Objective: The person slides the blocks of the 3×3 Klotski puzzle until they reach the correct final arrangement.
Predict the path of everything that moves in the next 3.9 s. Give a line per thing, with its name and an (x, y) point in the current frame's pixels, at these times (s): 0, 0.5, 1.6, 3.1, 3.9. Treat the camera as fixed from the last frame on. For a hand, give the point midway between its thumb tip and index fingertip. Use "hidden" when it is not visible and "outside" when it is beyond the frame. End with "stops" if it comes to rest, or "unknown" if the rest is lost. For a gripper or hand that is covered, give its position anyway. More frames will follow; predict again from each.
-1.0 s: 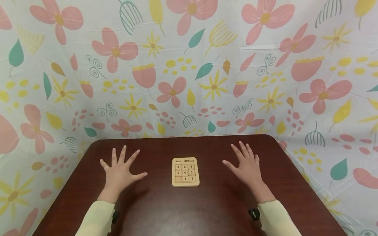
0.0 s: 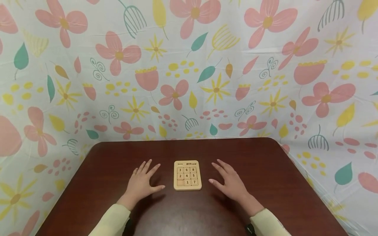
left hand: (168, 175) (177, 178) (185, 178) stops
right hand: (217, 172) (207, 178) (192, 180) stops

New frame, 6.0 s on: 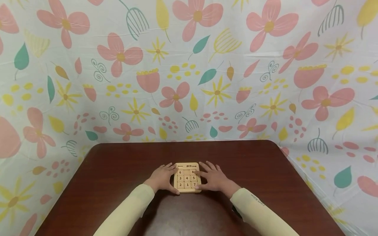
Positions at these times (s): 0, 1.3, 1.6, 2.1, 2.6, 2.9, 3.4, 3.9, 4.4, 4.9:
right hand: (201, 180) (200, 181) (203, 192) (199, 186) (201, 192) (199, 187) (195, 187) (196, 192) (195, 185) (191, 195)

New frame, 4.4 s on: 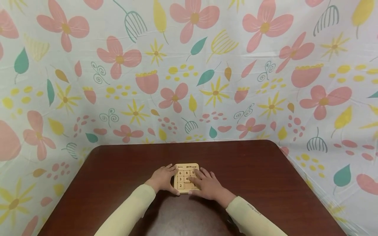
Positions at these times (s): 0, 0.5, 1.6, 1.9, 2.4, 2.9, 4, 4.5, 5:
right hand: (195, 185) (191, 196) unknown

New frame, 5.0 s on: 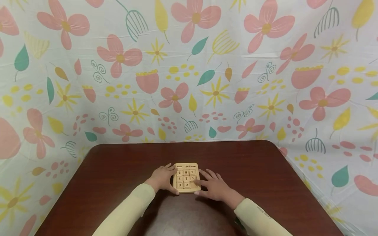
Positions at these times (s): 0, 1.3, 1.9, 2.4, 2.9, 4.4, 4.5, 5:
right hand: (200, 187) (188, 194) (191, 187) (188, 191) (188, 179) (201, 178) (198, 178) (198, 182)

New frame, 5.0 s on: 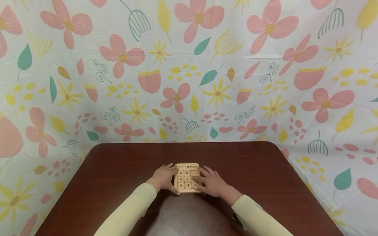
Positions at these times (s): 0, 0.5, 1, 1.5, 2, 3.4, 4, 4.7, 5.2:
right hand: (199, 182) (201, 180) (203, 193) (200, 187) (198, 193) (196, 189) (195, 190) (195, 189) (194, 180)

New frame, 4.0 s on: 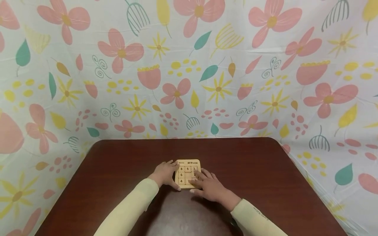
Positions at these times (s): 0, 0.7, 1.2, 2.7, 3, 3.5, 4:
right hand: (196, 186) (195, 185) (194, 176) (189, 184) (198, 182) (196, 178) (188, 177)

